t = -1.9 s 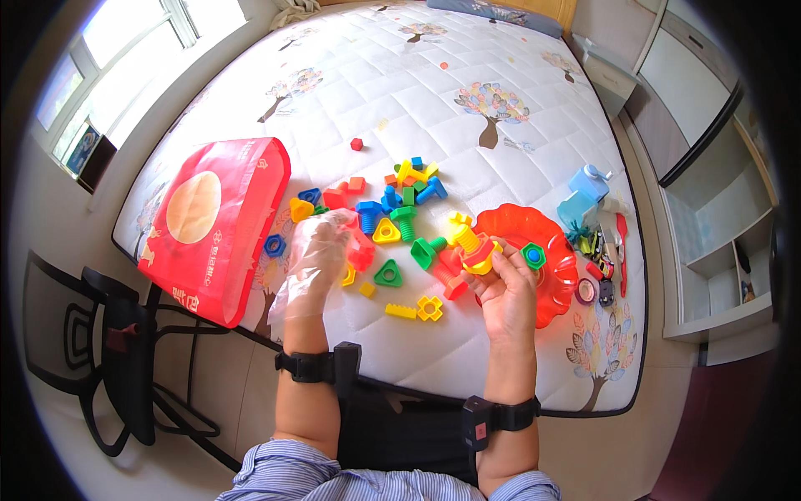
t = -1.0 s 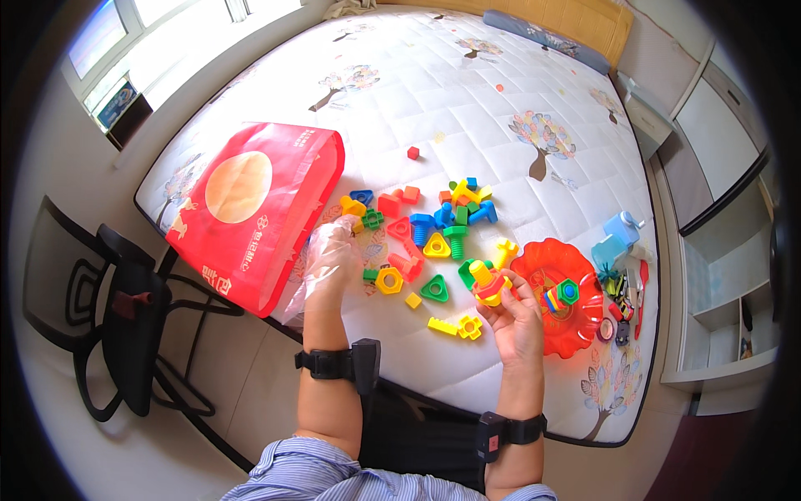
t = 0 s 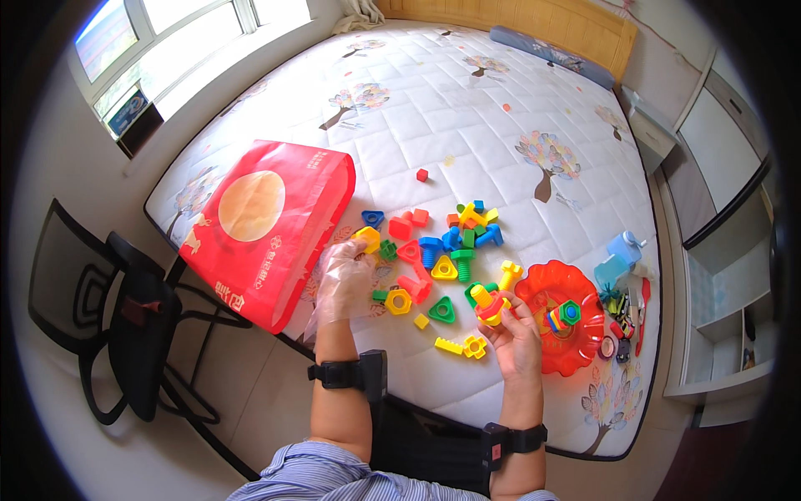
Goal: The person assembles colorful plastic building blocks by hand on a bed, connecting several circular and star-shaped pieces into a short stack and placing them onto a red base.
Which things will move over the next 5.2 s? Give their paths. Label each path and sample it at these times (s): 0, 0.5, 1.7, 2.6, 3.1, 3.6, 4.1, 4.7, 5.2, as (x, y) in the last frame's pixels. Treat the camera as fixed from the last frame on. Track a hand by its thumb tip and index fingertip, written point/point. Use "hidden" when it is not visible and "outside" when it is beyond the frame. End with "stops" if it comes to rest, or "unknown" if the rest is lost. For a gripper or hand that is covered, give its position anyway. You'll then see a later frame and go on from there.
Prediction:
yellow toy bolt with red nut: (489, 304) (487, 304) (487, 302) (487, 301) (482, 301) (473, 300) (475, 303) (479, 305) (485, 307)
yellow hex-head toy bolt: (367, 239) (339, 233) (394, 268) (385, 264) stops
yellow hexagonal toy nut: (398, 301) (398, 301) (398, 301) (398, 301) (394, 290) (445, 280) (459, 299) (463, 300) (468, 303)
left hand: (356, 268)/(358, 259) (323, 258)/(323, 249) (373, 272)/(365, 255) (374, 315)/(369, 290) (377, 306)/(370, 278) (421, 312)/(418, 270) (431, 326)/(435, 284) (437, 334)/(446, 284) (446, 335)/(453, 291)
right hand: (493, 317)/(492, 303) (493, 315)/(491, 301) (489, 315)/(491, 298) (498, 309)/(493, 298) (487, 314)/(486, 299) (473, 315)/(475, 296) (463, 324)/(471, 296) (465, 327)/(474, 299) (465, 329)/(478, 302)

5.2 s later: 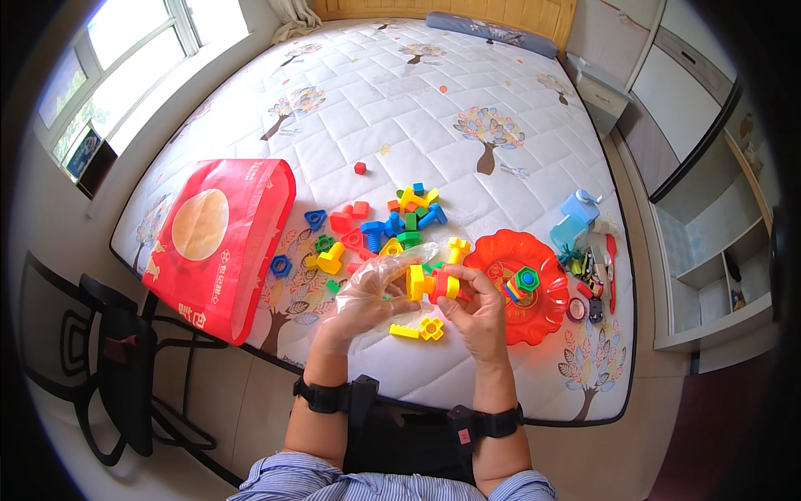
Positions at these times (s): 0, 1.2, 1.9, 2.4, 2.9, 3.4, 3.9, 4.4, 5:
yellow toy bolt with red nut: (441, 286) (473, 278) (460, 280) (464, 282) (450, 281) (445, 282) (437, 282) (442, 283) (447, 285)
yellow hexagonal toy nut: (416, 283) (434, 275) (433, 279) (419, 291) (410, 292) stops
blue hexagonal toy nut: (280, 266) (280, 266) (280, 266) (280, 266) (291, 263) (299, 260) (372, 253) (419, 282) (429, 278)
left hand: (407, 320)/(408, 275) (444, 296)/(438, 283) (432, 311)/(433, 270) (424, 315)/(422, 282) (305, 275)/(284, 249) (299, 294)/(282, 270) (368, 287)/(355, 249) (410, 316)/(411, 276) (400, 304)/(395, 256)
right hand: (423, 311)/(433, 282) (466, 302)/(472, 276) (448, 304)/(455, 281) (458, 297)/(465, 280) (449, 297)/(454, 280) (439, 300)/(446, 280) (425, 308)/(438, 280) (427, 306)/(439, 281) (439, 300)/(443, 280)

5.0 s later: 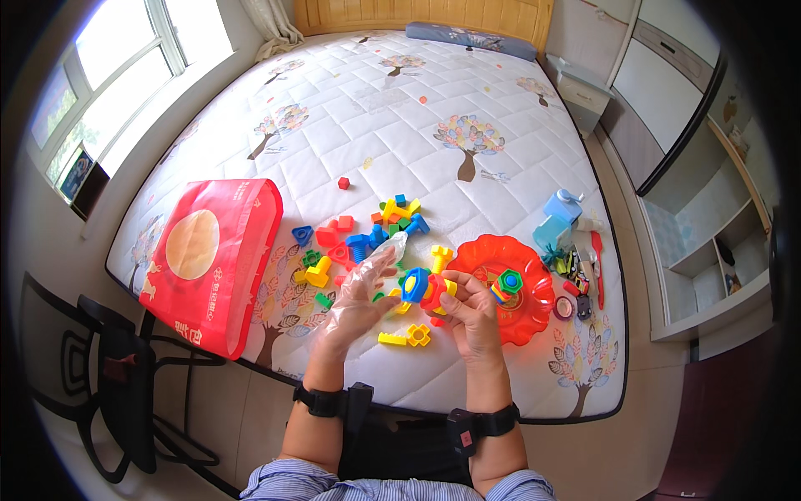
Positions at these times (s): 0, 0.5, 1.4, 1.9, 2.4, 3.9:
left hand: (391, 314)/(384, 266) (388, 307)/(378, 272) (385, 307)/(378, 270) (391, 311)/(382, 275) (389, 316)/(381, 279) (323, 283)/(322, 278)
right hand: (428, 307)/(431, 287) (427, 306)/(433, 286) (422, 309)/(431, 287) (415, 310)/(428, 287) (418, 306)/(429, 285) (438, 295)/(448, 279)

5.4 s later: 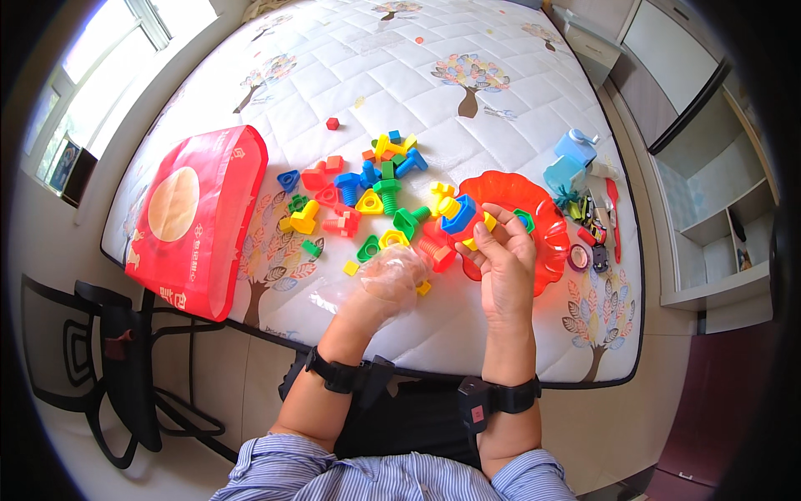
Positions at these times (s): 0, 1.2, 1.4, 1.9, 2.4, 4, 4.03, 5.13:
yellow toy bolt with red nut: (471, 222) (453, 232) (454, 230) (446, 232) (460, 228) (454, 247) stops
yellow hexagonal toy nut: (393, 240) (415, 214) (420, 216) (416, 224) (419, 221) (424, 229) stops
blue hexagonal toy nut: (459, 214) (439, 227) (438, 226) (431, 229) (444, 228) (446, 239) stops
yellow flower-shaped toy nut: (422, 287) (407, 277) stops
left hand: (403, 304)/(411, 279) (395, 242)/(395, 226) (403, 250)/(398, 227) (410, 256)/(396, 221) (420, 258)/(412, 222) (419, 268)/(396, 196) (419, 268)/(395, 197) (409, 257)/(404, 215)
right hand: (469, 220)/(474, 206) (440, 245)/(451, 228) (438, 246)/(450, 227) (427, 254)/(443, 229) (444, 250)/(458, 227) (450, 249)/(444, 238) (450, 248)/(443, 238) (443, 248)/(440, 237)

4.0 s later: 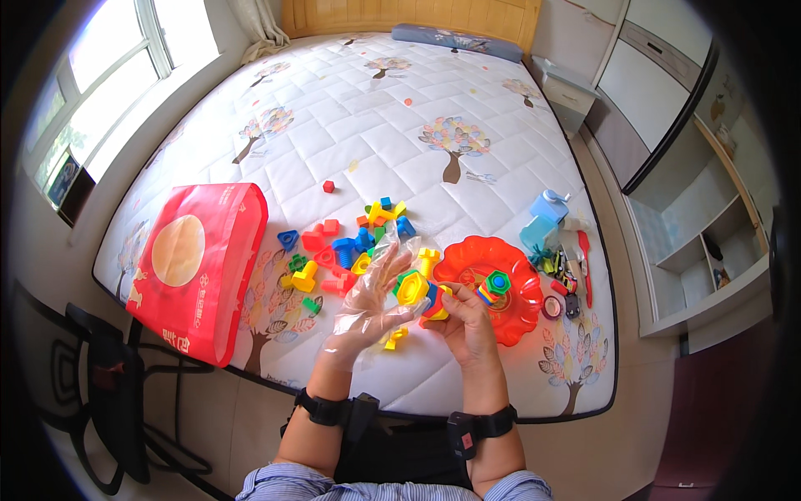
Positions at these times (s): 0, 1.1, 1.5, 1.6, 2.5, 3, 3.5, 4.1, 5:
yellow toy bolt with red nut: (438, 303) (443, 302) (442, 302) (440, 302) (441, 303) (484, 299) hidden hidden hidden
yellow hexagonal toy nut: (412, 289) (421, 292) (420, 293) (416, 295) (418, 296) (461, 292) (484, 295) (479, 285) (469, 279)
blue hexagonal toy nut: (431, 296) (429, 298) (425, 298) (422, 299) (418, 299) (455, 291) hidden hidden hidden
left hand: (407, 323)/(385, 258) (398, 314)/(392, 275) (396, 324)/(392, 280) (395, 325)/(392, 282) (394, 324)/(387, 282) (434, 317)/(422, 281) (437, 311)/(431, 281) (433, 301)/(429, 275) (429, 293)/(428, 270)
right hand: (434, 305)/(428, 295) (428, 304)/(425, 294) (423, 306)/(425, 294) (423, 306)/(424, 294) (417, 306)/(420, 294) (485, 289)/(483, 279) (454, 304)/(456, 281) (460, 301)/(463, 276) (458, 301)/(472, 279)

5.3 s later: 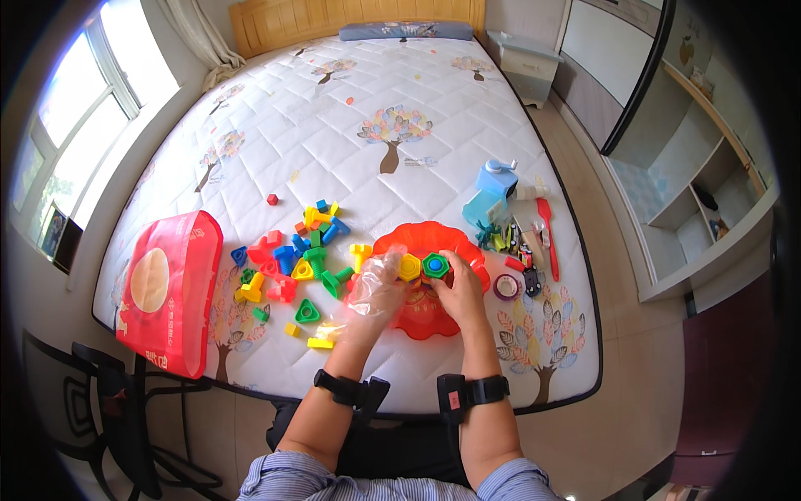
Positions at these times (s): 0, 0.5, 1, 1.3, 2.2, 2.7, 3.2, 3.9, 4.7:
yellow toy bolt with red nut: hidden hidden hidden hidden (411, 290) (407, 288) (407, 288) (424, 275) (423, 273)
yellow hexagonal toy nut: (408, 267) (408, 269) (408, 271) (412, 274) (409, 272) (408, 269) (408, 269) (430, 257) (433, 255)
blue hexagonal toy nut: hidden hidden hidden hidden hidden (407, 282) (407, 282) (423, 266) (423, 263)
left hand: (391, 286)/(388, 263) (391, 287)/(391, 265) (392, 292)/(396, 271) (391, 292)/(398, 271) (385, 287)/(395, 267) (323, 280)/(328, 258) (261, 284)/(262, 267) (304, 290)/(300, 271) (312, 290)/(301, 268)
right hand: (422, 291)/(433, 266) (423, 295)/(431, 265) (422, 296)/(428, 263) (423, 290)/(429, 258) (427, 296)/(430, 266) (445, 290)/(444, 257) (480, 256)/(487, 227) (432, 280)/(428, 248) (432, 279)/(434, 245)

